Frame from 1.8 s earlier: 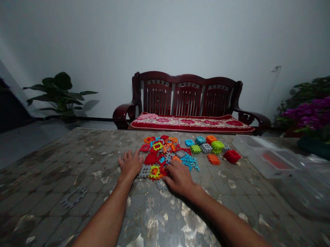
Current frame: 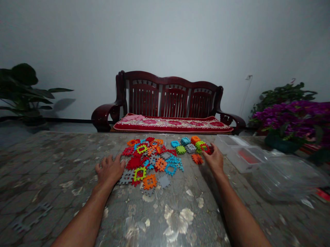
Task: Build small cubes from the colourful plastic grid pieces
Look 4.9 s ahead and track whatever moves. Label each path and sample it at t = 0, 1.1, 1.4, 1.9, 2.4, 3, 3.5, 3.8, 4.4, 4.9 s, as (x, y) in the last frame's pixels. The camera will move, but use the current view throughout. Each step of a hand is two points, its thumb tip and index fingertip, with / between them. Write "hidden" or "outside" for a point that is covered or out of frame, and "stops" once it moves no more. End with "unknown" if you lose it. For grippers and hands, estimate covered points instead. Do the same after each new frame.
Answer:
red plastic grid piece: (206, 148) (214, 152) stops
orange perforated grid piece: (160, 165) (160, 165) (160, 165) (160, 165) (160, 164) (170, 158) (174, 160) (174, 160) (196, 153) (196, 156)
right hand: (202, 151)/(209, 143) (210, 154)/(220, 148) (209, 155)/(218, 148) (194, 156)/(192, 153) (159, 170)/(159, 156) (172, 163)/(169, 147) (175, 163)/(176, 152) (174, 164)/(176, 152) (195, 155)/(201, 147) (195, 159)/(201, 149)

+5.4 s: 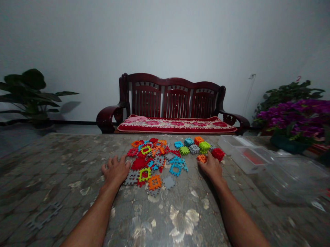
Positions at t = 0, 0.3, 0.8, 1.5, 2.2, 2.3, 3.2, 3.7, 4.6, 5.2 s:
orange square plastic piece: hidden hidden hidden hidden hidden hidden (158, 150) (154, 151) (170, 160) (185, 151)
right hand: (200, 161)/(208, 153) (201, 161)/(206, 153) (199, 159)/(201, 152) (177, 163)/(176, 159) (177, 163)/(174, 160) (177, 163)/(174, 160) (166, 155)/(161, 147) (164, 153)/(160, 152) (173, 164)/(171, 154) (184, 154)/(185, 148)

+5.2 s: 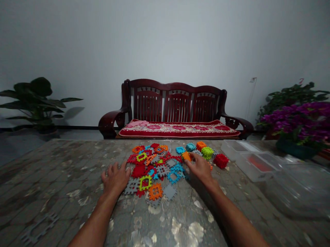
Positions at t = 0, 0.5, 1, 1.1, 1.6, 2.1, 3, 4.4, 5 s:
orange square plastic piece: (187, 157) (207, 162) (206, 164) (206, 162) (204, 144) stops
right hand: (187, 160)/(188, 154) (208, 164)/(210, 161) (205, 167)/(208, 161) (207, 164)/(210, 158) (204, 145)/(208, 139) (199, 146)/(205, 140) (182, 146)/(179, 142) (176, 163)/(170, 155) (166, 163)/(168, 155)

